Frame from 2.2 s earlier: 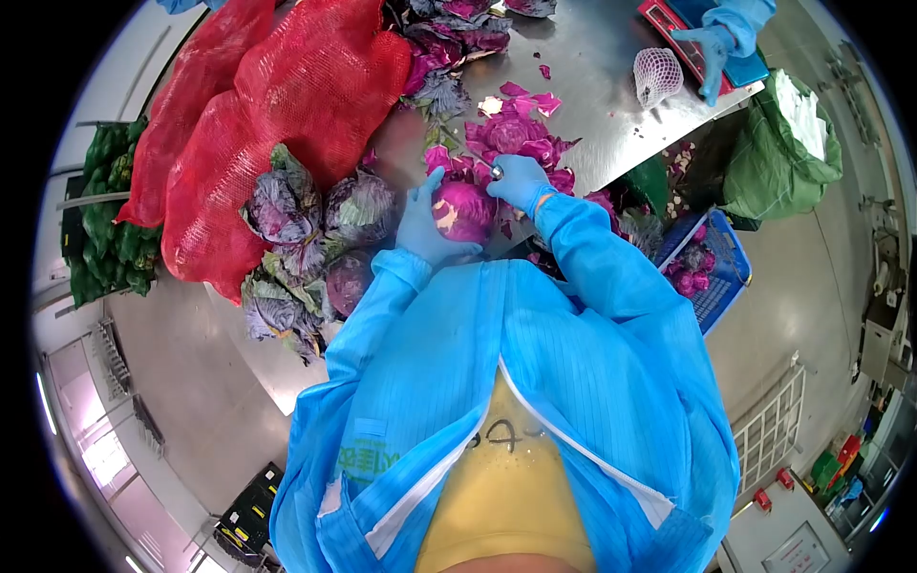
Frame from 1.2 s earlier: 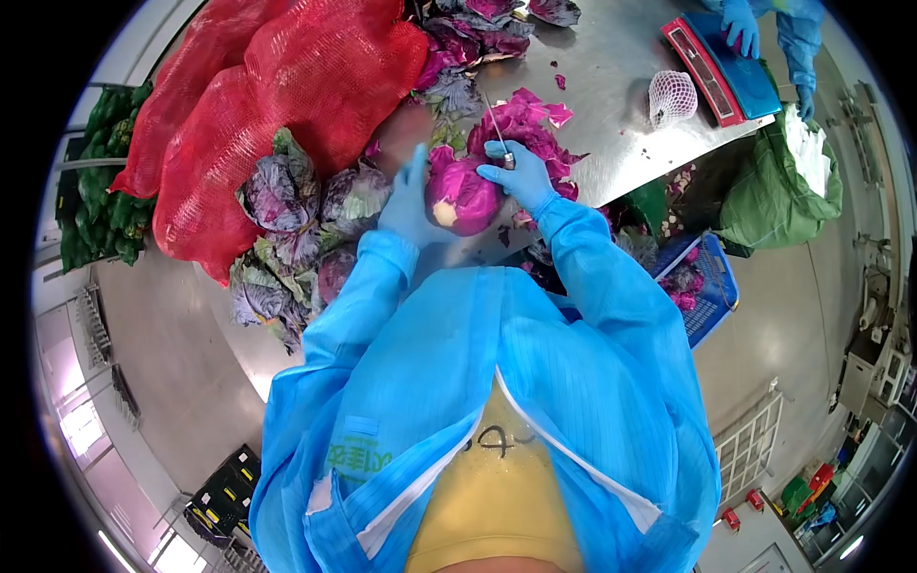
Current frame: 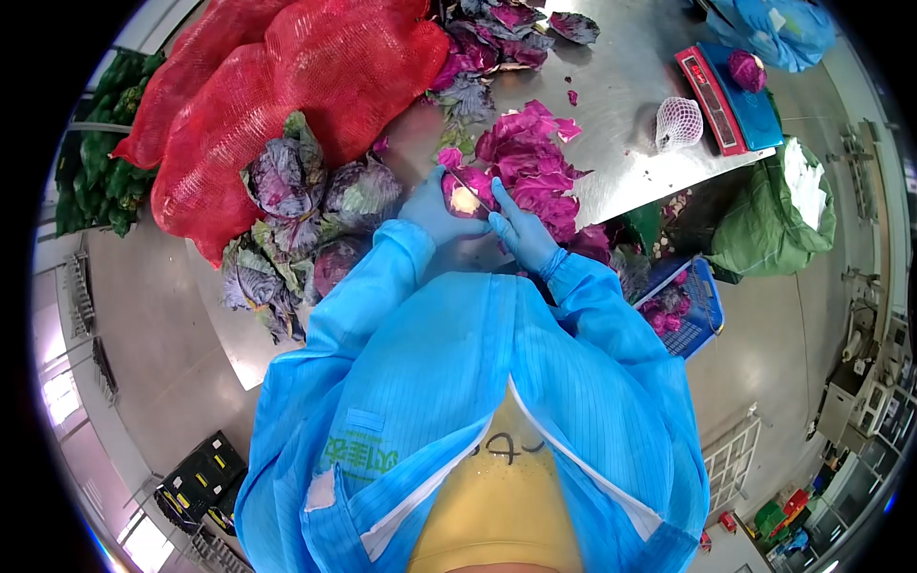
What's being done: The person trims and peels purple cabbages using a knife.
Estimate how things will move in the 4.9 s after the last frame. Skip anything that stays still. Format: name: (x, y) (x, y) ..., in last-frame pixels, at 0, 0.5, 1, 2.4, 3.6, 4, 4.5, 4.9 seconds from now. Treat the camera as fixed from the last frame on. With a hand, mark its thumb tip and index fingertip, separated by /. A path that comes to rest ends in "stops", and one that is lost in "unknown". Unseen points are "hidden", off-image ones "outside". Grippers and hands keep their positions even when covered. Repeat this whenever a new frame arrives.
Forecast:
small curved knife: (474, 193) (481, 185) (480, 176) (550, 170) (526, 163) (505, 173) (506, 164) (512, 184)
left hand: (485, 225)/(442, 166) (484, 225)/(446, 166) (484, 224)/(443, 170) (485, 233)/(445, 175) (476, 210)/(439, 176) (491, 224)/(445, 172) (498, 240)/(450, 171) (478, 230)/(429, 172)
right hand: (491, 219)/(498, 181) (490, 207)/(502, 171) (488, 198)/(497, 168) (537, 166)/(554, 150) (508, 194)/(524, 178) (485, 198)/(493, 199) (479, 204)/(487, 206) (491, 204)/(498, 191)

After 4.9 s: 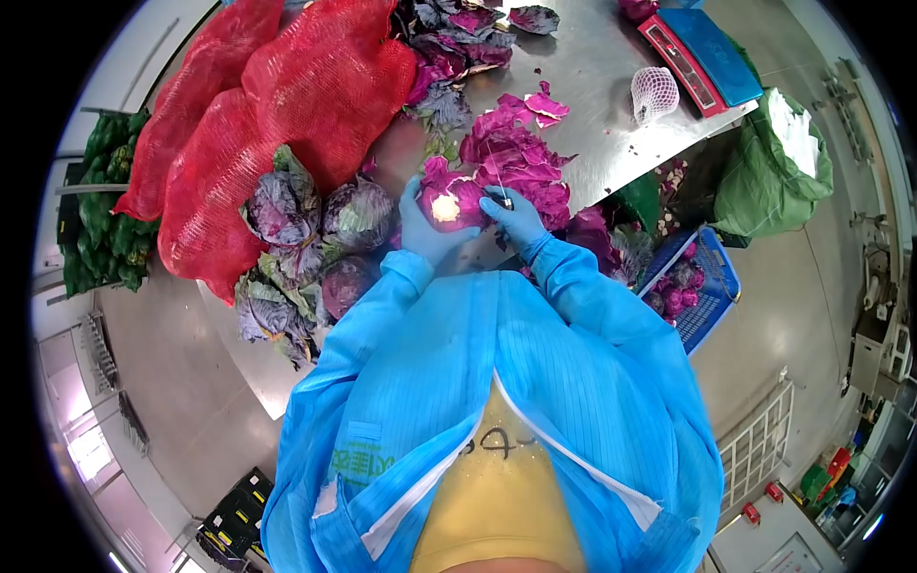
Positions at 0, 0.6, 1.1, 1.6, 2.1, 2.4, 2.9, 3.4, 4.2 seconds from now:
peeled purple cabbage: (453, 203) (437, 199) (443, 213) (453, 213) (453, 216) (454, 218) (453, 216) (454, 215) (456, 225)
small curved knife: (499, 180) (477, 186) (505, 169) (503, 132) (469, 167) (469, 173) (466, 179) (450, 186) (468, 176)
left hand: (473, 230)/(416, 182) (457, 217)/(393, 188) (439, 210)/(423, 206) (459, 229)/(426, 196) (465, 243)/(423, 195) (466, 246)/(424, 195) (466, 243)/(425, 194) (468, 240)/(427, 194) (473, 253)/(430, 198)
right hand: (481, 203)/(487, 190) (464, 218)/(472, 196) (499, 205)/(496, 195) (494, 162)/(508, 136) (474, 203)/(476, 185) (482, 206)/(481, 190) (487, 207)/(483, 191) (484, 205)/(485, 192) (474, 205)/(478, 184)

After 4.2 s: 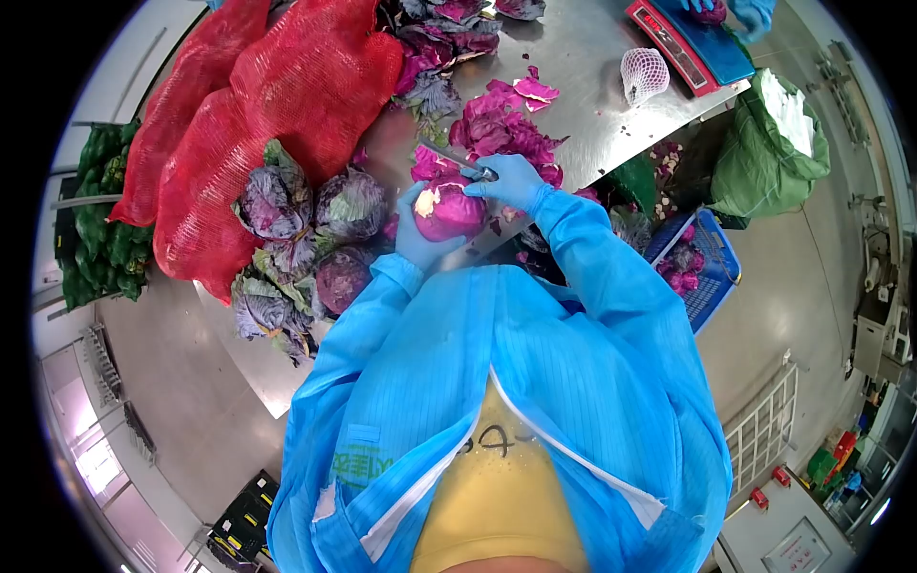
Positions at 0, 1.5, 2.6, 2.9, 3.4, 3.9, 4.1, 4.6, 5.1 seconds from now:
peeled purple cabbage: (449, 211) (448, 214) (420, 204) (425, 206) (425, 208) (434, 209) (432, 219) (446, 213) (430, 195)
small curved knife: (458, 160) (470, 177) (453, 147) (452, 169) (461, 163) (467, 144) (493, 113) (503, 154) (502, 109)
left hand: (466, 238)/(421, 185) (459, 250)/(422, 187) (394, 229)/(423, 192) (410, 235)/(420, 194) (409, 241)/(408, 189) (407, 239)/(420, 192) (388, 233)/(436, 196) (436, 253)/(430, 176) (440, 219)/(401, 177)
right hand: (466, 189)/(469, 169) (477, 207)/(479, 192) (458, 188)/(460, 166) (472, 198)/(479, 185) (470, 198)/(479, 186) (483, 180)/(488, 173) (488, 140)/(503, 123) (482, 178)/(480, 166) (488, 159)/(492, 136)

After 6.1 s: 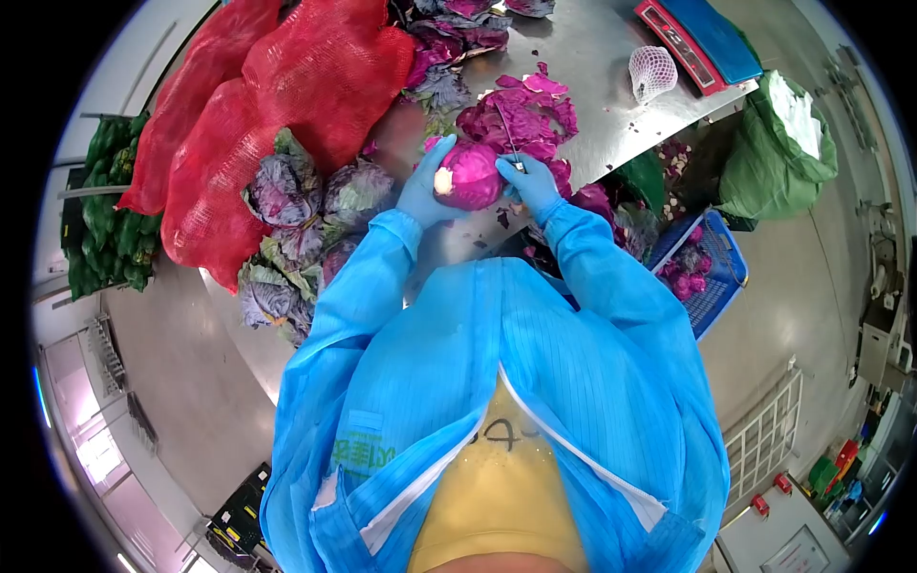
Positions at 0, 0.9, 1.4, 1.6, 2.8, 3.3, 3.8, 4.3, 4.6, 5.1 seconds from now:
peeled purple cabbage: (467, 176) (454, 175) (465, 171) (469, 168) (482, 162) (472, 178) (456, 192) stops
small curved knife: (512, 142) (466, 173) (474, 160) (478, 155) hidden (522, 112) (503, 123) (465, 137) (465, 157) (518, 125)
left hand: (469, 220)/(451, 138) (477, 201)/(424, 158) (486, 203)/(435, 151) (484, 201)/(438, 150) (496, 195)/(453, 152) (487, 216)/(437, 158) (474, 226)/(421, 169) stops
right hand: (494, 164)/(498, 160) (470, 184)/(483, 153) (480, 171)/(489, 149) (483, 164)/(491, 148) (504, 145)/(502, 154) (506, 143)/(510, 152) (492, 156)/(498, 143) (463, 164)/(470, 169) (463, 167)/(477, 164) (499, 153)/(508, 153)

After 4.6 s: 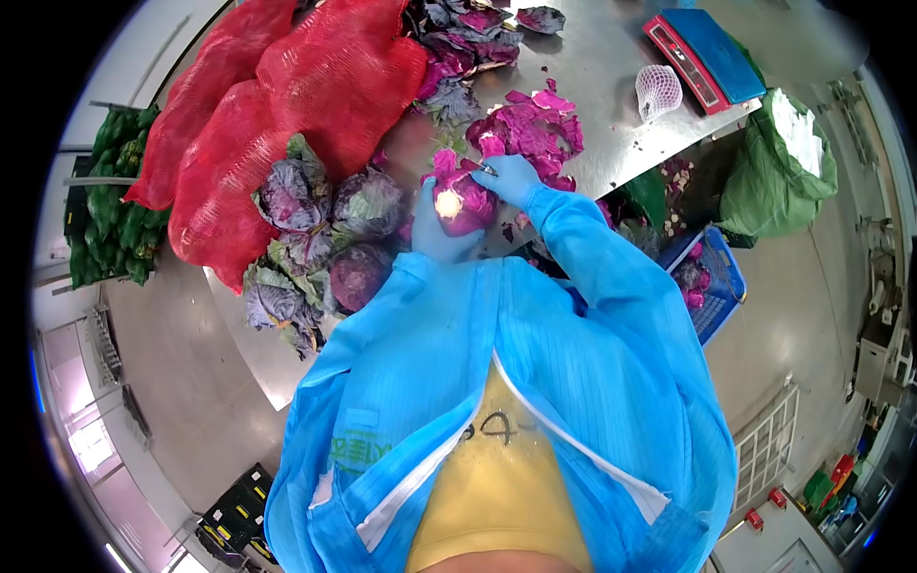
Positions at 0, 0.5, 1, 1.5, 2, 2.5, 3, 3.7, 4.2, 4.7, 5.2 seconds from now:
peeled purple cabbage: (464, 202) (459, 205) (450, 194) (446, 193) (449, 189) (442, 192) (438, 203) (457, 204) (440, 201) (448, 209) (459, 208)
small curved knife: (473, 170) (526, 141) (565, 163) (448, 173) (485, 177) (485, 159) (494, 167) (540, 153) (543, 177) (498, 164) (507, 164)
left hand: (480, 234)/(429, 179) (481, 233)/(429, 181) (473, 213)/(420, 179) (477, 209)/(427, 180) (471, 205)/(420, 183) (459, 202)/(420, 186) (457, 215)/(409, 201) (464, 224)/(430, 190) (438, 213)/(420, 195) (409, 211)/(451, 195) (432, 193)/(461, 195)
right hand: (471, 180)/(485, 177) (506, 168)/(515, 168) (547, 184)/(555, 184) (463, 205)/(461, 163) (487, 205)/(497, 193) (470, 195)/(492, 168) (478, 207)/(482, 200) (509, 171)/(537, 150) (527, 184)/(531, 186) (482, 181)/(483, 178) (489, 199)/(490, 172)

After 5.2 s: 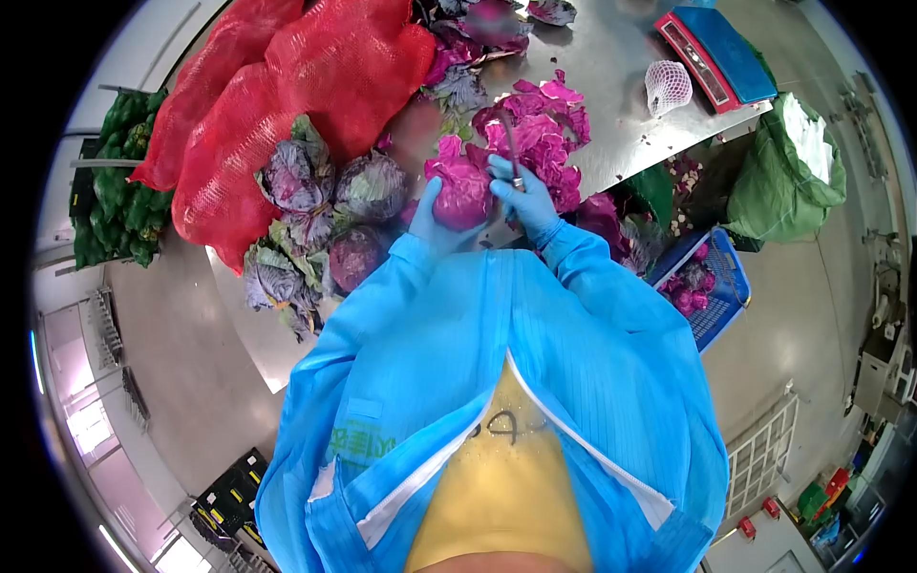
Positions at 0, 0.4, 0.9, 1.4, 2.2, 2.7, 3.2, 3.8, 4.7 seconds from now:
peeled purple cabbage: (461, 193) (454, 192) (461, 193) (469, 201) (466, 189) (466, 192) (473, 207) (479, 203) (480, 198)
small curved knife: (512, 150) (480, 166) (488, 183) (535, 115) (503, 158) (513, 162) (545, 114) (481, 157) (455, 170)
left hand: (435, 177)/(465, 181) (421, 175)/(457, 178) (435, 173)/(466, 180) (455, 184)/(466, 190) (476, 226)/(446, 157) (471, 229)/(433, 164) (480, 242)/(456, 177) (489, 235)/(458, 168) (491, 230)/(460, 171)
right hand: (492, 185)/(495, 159) (476, 207)/(488, 177) (498, 191)/(498, 179) (524, 131)/(531, 128) (495, 186)/(501, 173) (494, 201)/(496, 201) (520, 123)/(521, 127) (469, 198)/(483, 163) (475, 191)/(478, 177)

